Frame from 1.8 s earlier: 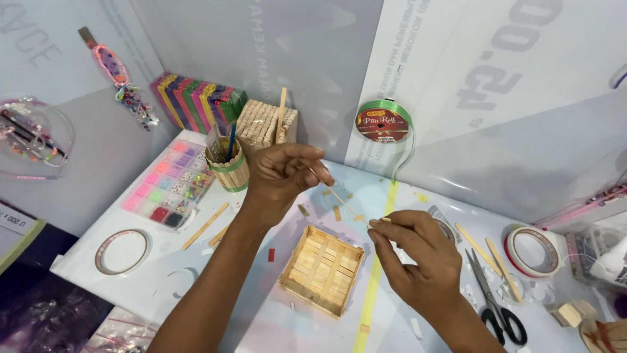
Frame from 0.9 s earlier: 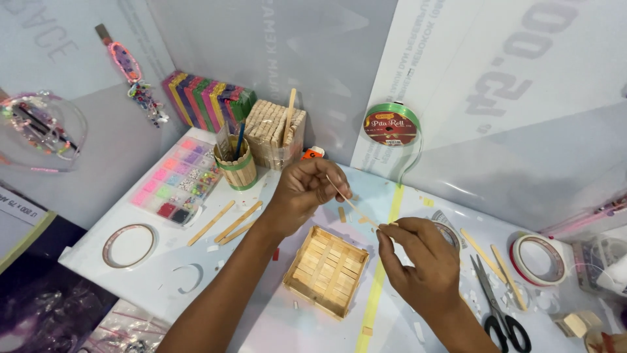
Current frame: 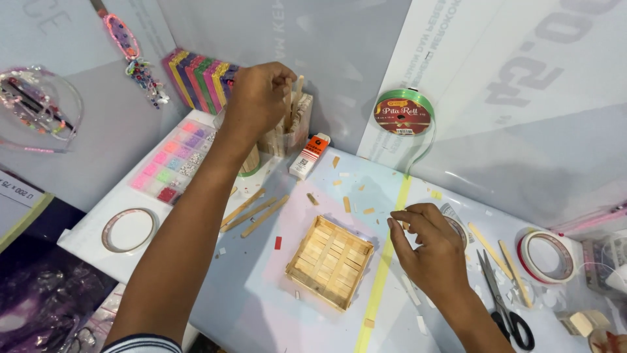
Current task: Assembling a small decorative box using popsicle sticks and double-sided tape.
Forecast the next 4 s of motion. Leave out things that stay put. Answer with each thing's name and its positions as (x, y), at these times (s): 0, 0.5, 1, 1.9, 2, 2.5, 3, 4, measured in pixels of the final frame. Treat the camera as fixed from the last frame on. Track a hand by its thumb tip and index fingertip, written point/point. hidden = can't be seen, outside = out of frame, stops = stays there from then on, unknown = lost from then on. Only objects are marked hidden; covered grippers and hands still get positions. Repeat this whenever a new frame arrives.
plain wooden popsicle stick: (288, 106) (265, 166) (259, 209) stops
plain wooden popsicle stick: (297, 99) (297, 99) (300, 91) (380, 160) (379, 165) (380, 193) (368, 194) (274, 232)
left hand: (282, 87)/(296, 82) (258, 135)/(281, 143) (301, 96)/(292, 101) (364, 144)/(363, 137) (364, 158)/(361, 151) (363, 198)/(359, 186) (356, 169)/(362, 177) (297, 114)/(295, 120)
right hand: (393, 222)/(394, 216) (395, 224)/(396, 218) (398, 225)/(398, 220) (392, 201)/(397, 190) (399, 198)/(395, 194) (417, 201)/(417, 202) (382, 225)/(384, 223) (406, 227)/(395, 217)

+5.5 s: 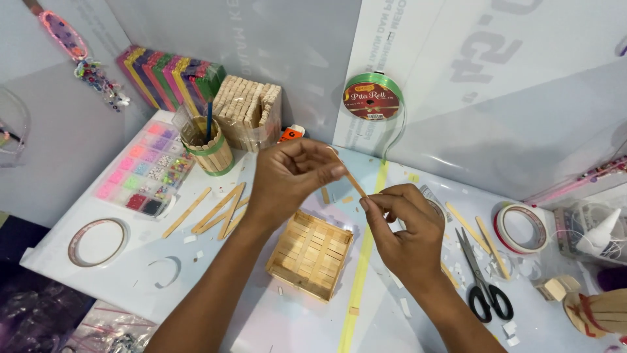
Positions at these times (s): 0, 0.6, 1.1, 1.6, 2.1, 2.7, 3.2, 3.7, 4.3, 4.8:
plain wooden popsicle stick: (350, 176) (344, 179) (345, 180) (351, 179) (348, 175) (352, 173) (249, 183) (219, 210) stops
left hand: (345, 171)/(337, 155) (337, 152)/(336, 150) (337, 157)/(337, 151) (352, 176)/(354, 154) (344, 164)/(350, 154) (347, 177)/(347, 162) (242, 190)/(247, 181) (261, 114)/(260, 106) (259, 108)/(261, 97) (270, 106)/(262, 97)
right hand: (366, 199)/(365, 199) (359, 213)/(353, 213) (361, 214)/(353, 215) (363, 212)/(355, 220) (357, 214)/(354, 215) (365, 208)/(360, 209) (379, 202)/(371, 199) (375, 205)/(368, 201) (376, 203)/(369, 200) (375, 202)/(367, 205)

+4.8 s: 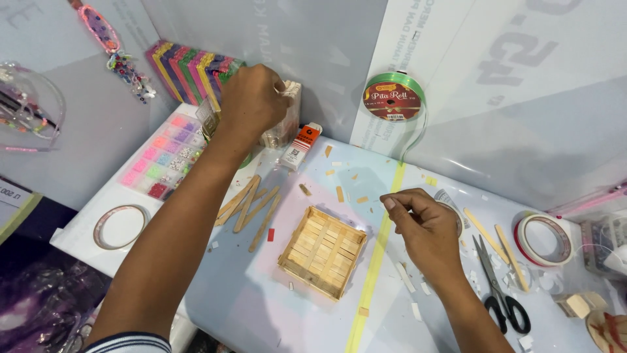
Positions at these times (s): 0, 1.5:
left hand: (289, 102)/(281, 92) (269, 89)/(265, 87)

